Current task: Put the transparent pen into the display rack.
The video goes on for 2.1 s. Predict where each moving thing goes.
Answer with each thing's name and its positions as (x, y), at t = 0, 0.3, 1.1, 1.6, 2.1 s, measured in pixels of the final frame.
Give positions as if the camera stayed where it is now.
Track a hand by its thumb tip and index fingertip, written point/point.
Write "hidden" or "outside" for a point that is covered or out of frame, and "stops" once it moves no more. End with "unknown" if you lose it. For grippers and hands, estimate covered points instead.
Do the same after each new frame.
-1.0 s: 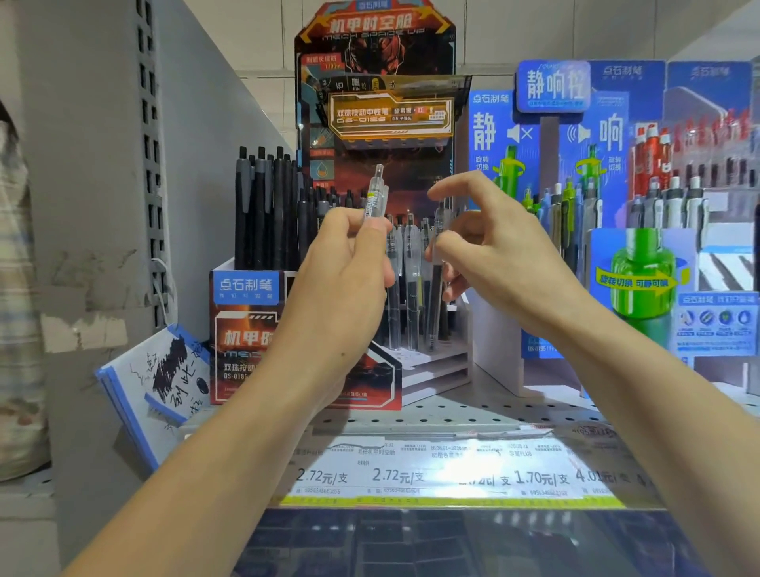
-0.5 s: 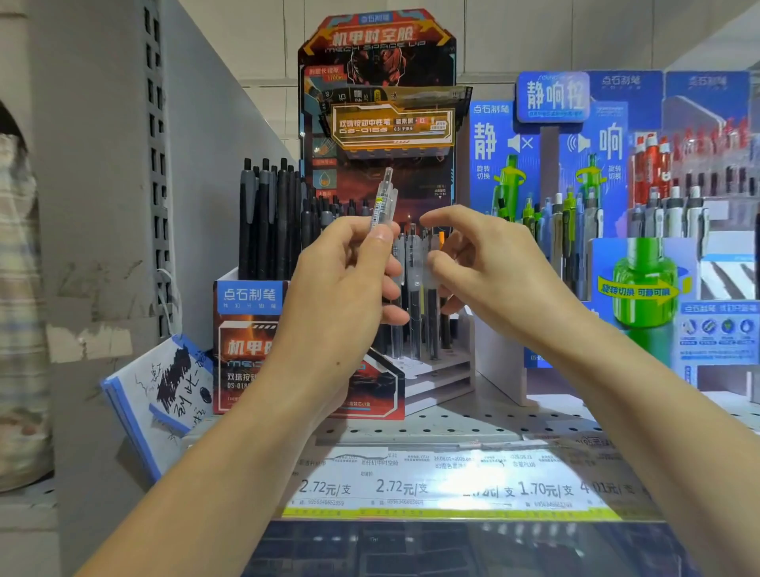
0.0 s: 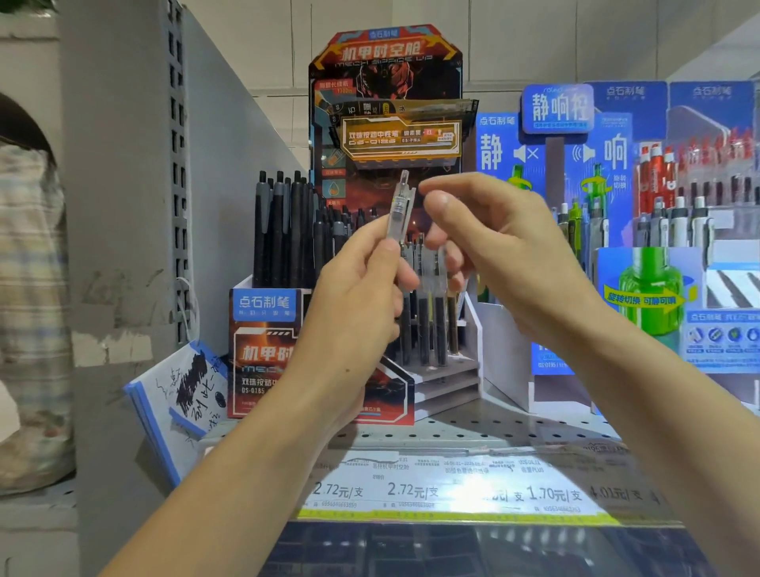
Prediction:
transparent click pen: (393, 238) (413, 239) (424, 275) (409, 296) (403, 303)
left hand: (395, 236)/(426, 217) (419, 255)/(405, 198) (383, 324)/(395, 312) (412, 390)/(423, 391) (435, 448)/(444, 433)
right hand: (434, 201)/(420, 193) (398, 207)/(393, 208) (423, 234)/(436, 203) (405, 265)/(412, 223) (397, 260)/(399, 230)

